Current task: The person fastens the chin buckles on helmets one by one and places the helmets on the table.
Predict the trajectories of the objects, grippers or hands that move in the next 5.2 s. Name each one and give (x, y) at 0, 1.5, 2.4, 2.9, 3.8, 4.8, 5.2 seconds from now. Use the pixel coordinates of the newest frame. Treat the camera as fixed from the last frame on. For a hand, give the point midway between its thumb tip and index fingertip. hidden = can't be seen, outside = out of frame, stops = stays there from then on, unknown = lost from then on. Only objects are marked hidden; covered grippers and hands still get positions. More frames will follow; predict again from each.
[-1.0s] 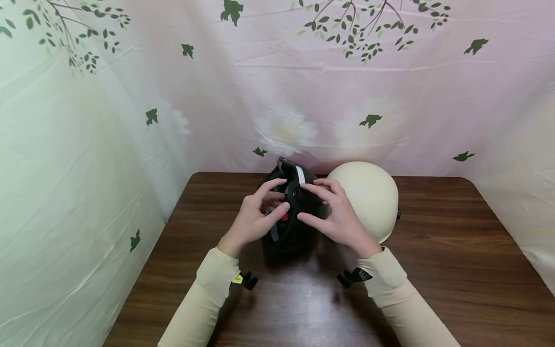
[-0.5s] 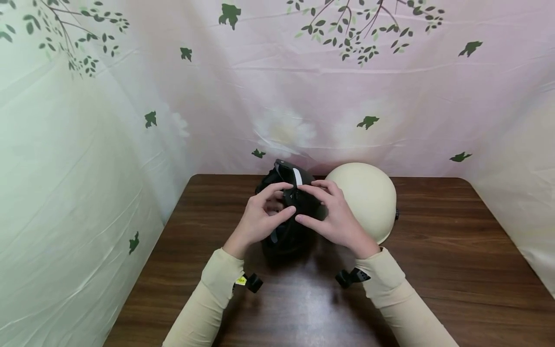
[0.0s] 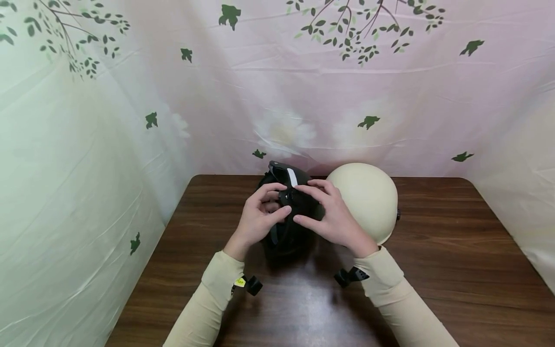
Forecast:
black helmet: (288, 212) (283, 207) (276, 207) (273, 209) (274, 212) (274, 213) (277, 217)
left hand: (291, 200) (255, 189) (241, 190) (237, 192) (242, 199) (247, 202) (261, 204)

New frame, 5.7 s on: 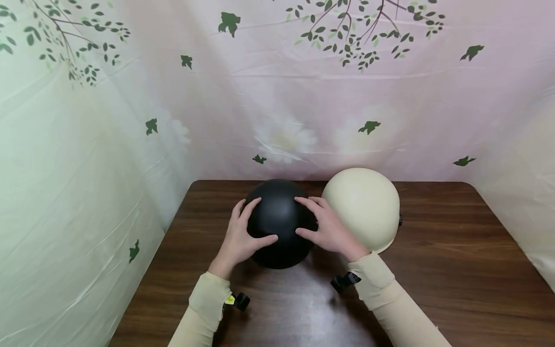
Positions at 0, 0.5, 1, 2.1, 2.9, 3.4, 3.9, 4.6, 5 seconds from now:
left hand: (272, 218) (271, 214) (271, 210) (271, 210) (274, 214) (273, 214) (274, 212) (289, 220) (331, 234)
right hand: (301, 215) (317, 203) (359, 191) (365, 195) (367, 199) stops

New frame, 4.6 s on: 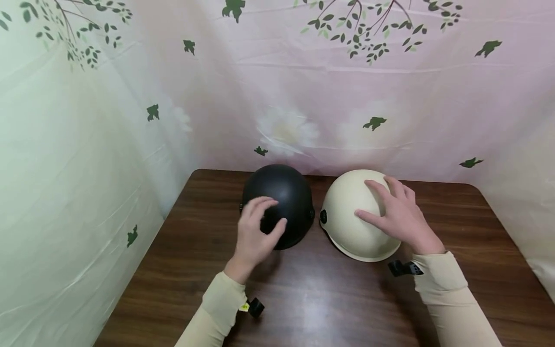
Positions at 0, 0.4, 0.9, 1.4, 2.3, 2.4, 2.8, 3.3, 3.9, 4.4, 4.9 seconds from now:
cream helmet: (361, 215) (361, 215) (361, 215) (367, 217) (369, 219) (370, 218) (373, 216) (375, 214) (378, 210) stops
left hand: (286, 213) (328, 230) (335, 223) (338, 220) (342, 221) (341, 221) (343, 218) (344, 213) (347, 206) (349, 206) (352, 206)
right hand: (368, 198) (369, 198) (369, 198) (368, 200) (381, 204) (383, 204) (392, 201) (400, 197) (409, 193) (411, 194) (418, 198)

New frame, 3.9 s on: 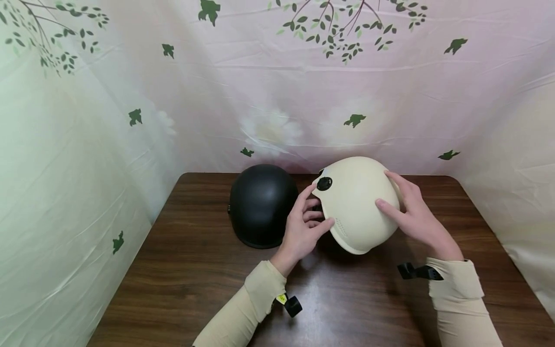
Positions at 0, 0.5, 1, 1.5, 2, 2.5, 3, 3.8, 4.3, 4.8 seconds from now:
cream helmet: (358, 203) (359, 202) (361, 202) (365, 204) (363, 202) (359, 201) (360, 201) (367, 208) stops
left hand: (330, 202) (332, 202) (335, 201) (337, 202) (315, 197) (300, 202) (302, 208) (303, 214) (308, 216) (311, 214)
right hand: (390, 186) (391, 187) (398, 191) (395, 190) (400, 189) (405, 182) (407, 181) (420, 185) (422, 190) (421, 199)

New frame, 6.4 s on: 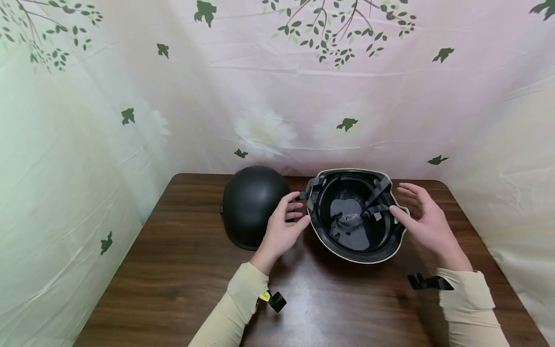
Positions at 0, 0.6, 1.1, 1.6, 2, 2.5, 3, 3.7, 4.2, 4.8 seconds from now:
left hand: (309, 205) (311, 198) (313, 194) (314, 191) (312, 185) (312, 183) (317, 184) (320, 185) (313, 183) (304, 180)
right hand: (403, 196) (390, 193) (365, 203) (354, 207) (348, 210) (347, 210) (344, 206) (342, 213) stops

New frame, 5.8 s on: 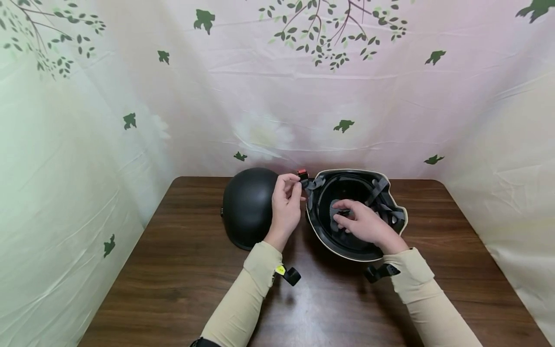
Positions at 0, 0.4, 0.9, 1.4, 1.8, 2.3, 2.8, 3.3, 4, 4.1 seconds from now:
left hand: (304, 182) (307, 184) (307, 183) (307, 183) (306, 182) (307, 182) (309, 180) (315, 181) (319, 185) (320, 186)
right hand: (337, 213) (340, 213) (340, 218) (343, 219) (340, 215) (341, 211) (341, 209) (344, 205) stops

